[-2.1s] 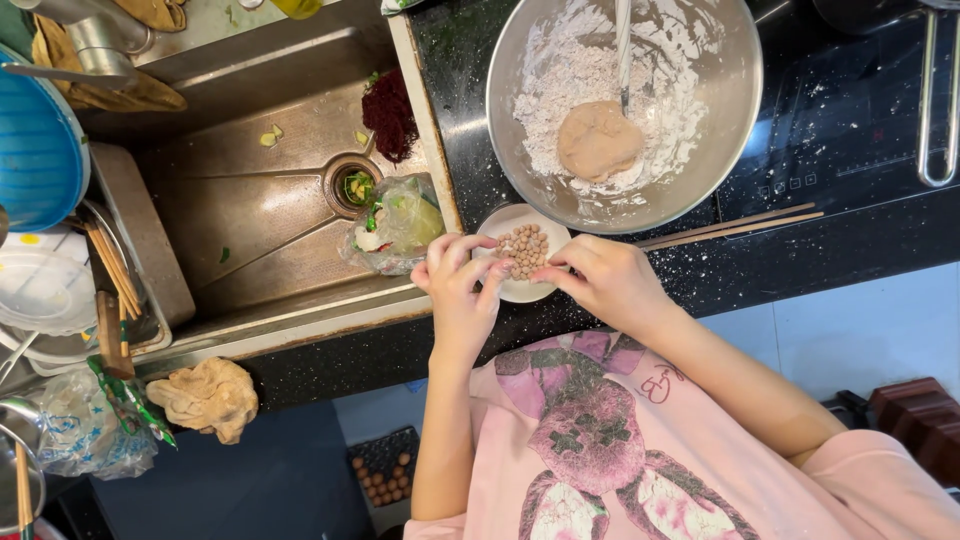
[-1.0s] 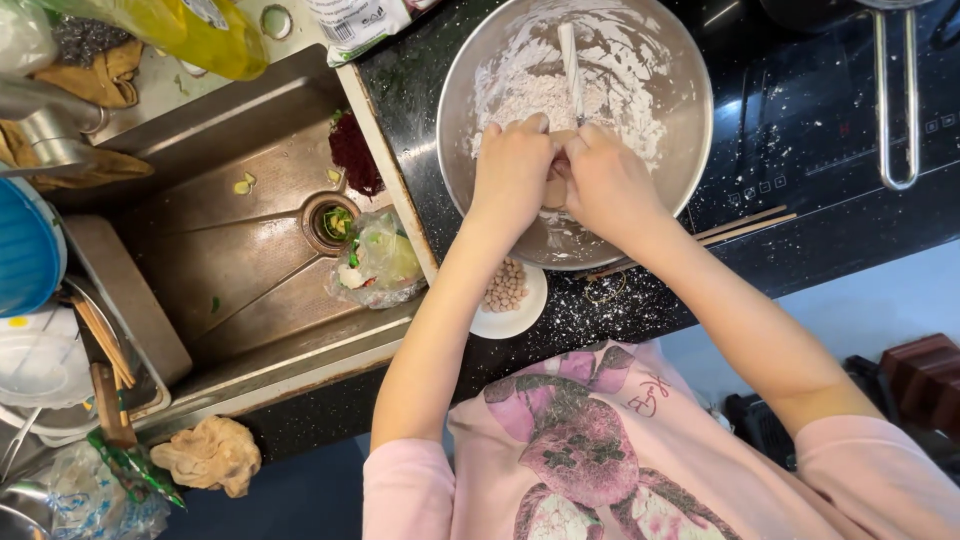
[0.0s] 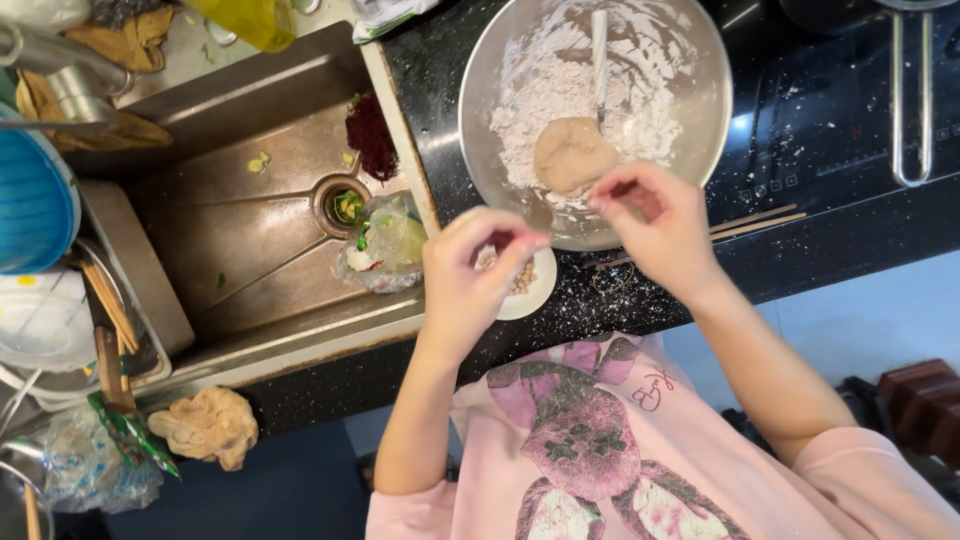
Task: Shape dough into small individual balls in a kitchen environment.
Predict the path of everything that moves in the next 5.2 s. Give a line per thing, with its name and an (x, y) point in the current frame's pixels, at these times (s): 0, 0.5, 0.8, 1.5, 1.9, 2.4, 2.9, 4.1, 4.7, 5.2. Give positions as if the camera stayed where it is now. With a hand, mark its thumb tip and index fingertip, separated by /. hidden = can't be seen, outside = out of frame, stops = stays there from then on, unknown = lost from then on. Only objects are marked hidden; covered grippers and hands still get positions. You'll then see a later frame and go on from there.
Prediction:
tiny dough ball: (540, 240) (479, 291) (472, 299) (474, 284) (492, 296) (471, 279) (463, 273) hidden hidden hidden
tiny dough ball: (595, 201) (528, 276) (523, 269) (522, 271) (519, 284) (517, 277) hidden hidden hidden hidden
left hand: (535, 237)/(526, 230) (475, 289)/(473, 285) (468, 289)/(453, 268) (467, 284)/(476, 270) (486, 294)/(482, 291) (465, 284)/(473, 274) (459, 277)/(452, 252) (568, 144)/(562, 139) (558, 136)/(556, 131) (544, 187)/(530, 159)
right hand: (597, 203)/(598, 191) (535, 276)/(537, 265) (536, 272)/(526, 264) (532, 275)/(522, 267) (523, 290)/(525, 275) (524, 285)/(523, 276) (491, 278)/(477, 259) (585, 156)/(578, 140) (638, 98)/(613, 120) (621, 167)/(614, 141)

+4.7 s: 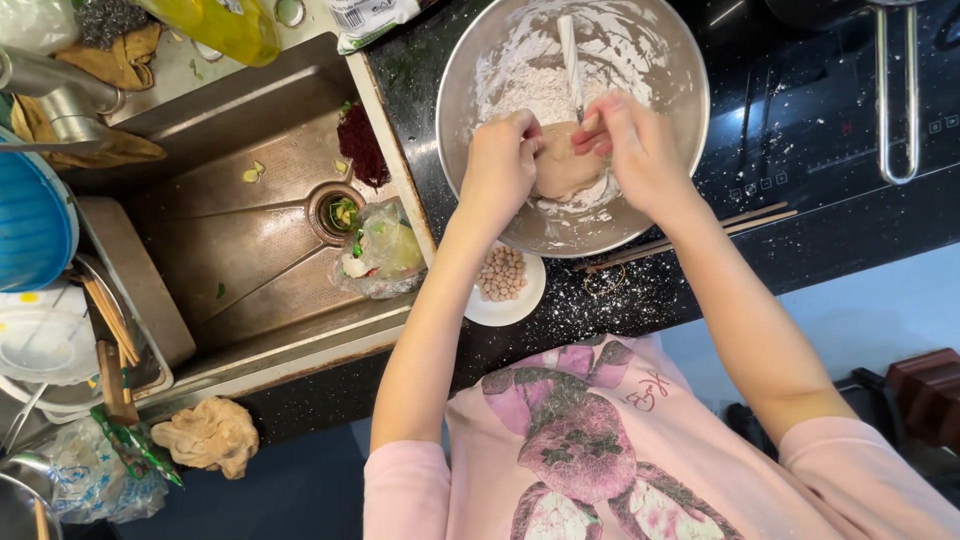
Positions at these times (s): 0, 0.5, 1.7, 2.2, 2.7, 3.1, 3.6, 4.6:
large tan dough lump: (566, 159) (554, 164) (554, 164) (554, 164) (554, 164) (554, 164) (575, 166) (539, 176)
tiny dough ball: hidden (521, 188) (453, 287) (452, 287) hidden hidden hidden hidden
tiny dough ball: hidden (594, 168) (482, 283) (479, 267) hidden hidden hidden hidden
tiny dough ball: hidden hidden hidden hidden hidden hidden (594, 129) (540, 272)
left hand: (536, 140)/(534, 136) (518, 192)/(503, 165) (451, 294)/(450, 285) (454, 291)/(453, 290) (478, 287)/(458, 266) (525, 220)/(521, 204) (572, 166)/(558, 161) (472, 306)/(466, 298)
right hand: (610, 100)/(588, 123) (596, 169)/(588, 143) (485, 294)/(486, 277) (484, 275)/(472, 251) (582, 190)/(581, 172) (563, 171)/(567, 144) (598, 130)/(597, 130) (549, 274)/(552, 267)

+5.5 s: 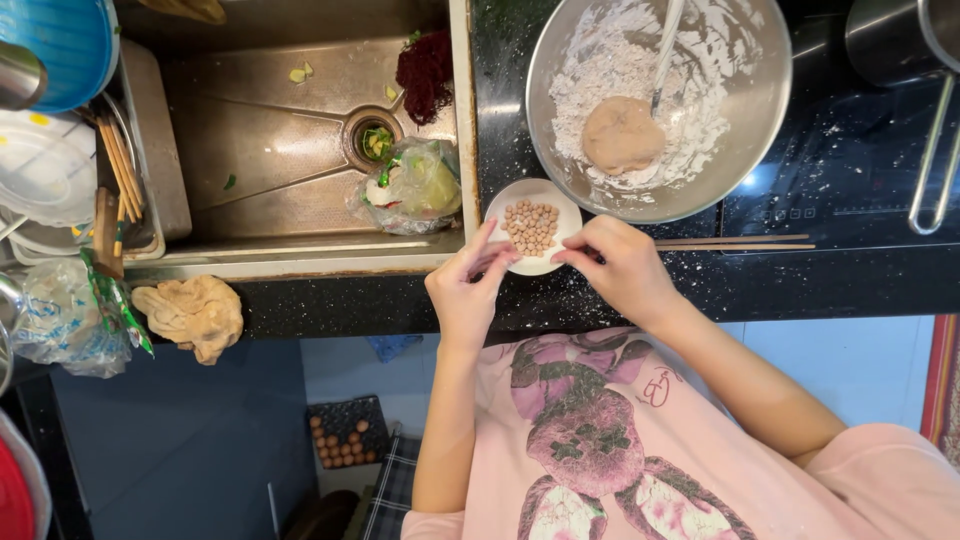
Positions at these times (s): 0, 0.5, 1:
tiny dough ball: (561, 252) (545, 217) hidden
left hand: (504, 253)/(493, 215) (491, 241)/(502, 195) (488, 244)/(509, 193)
right hand: (562, 257)/(571, 245) (571, 245)/(550, 223) (603, 235)/(599, 219)

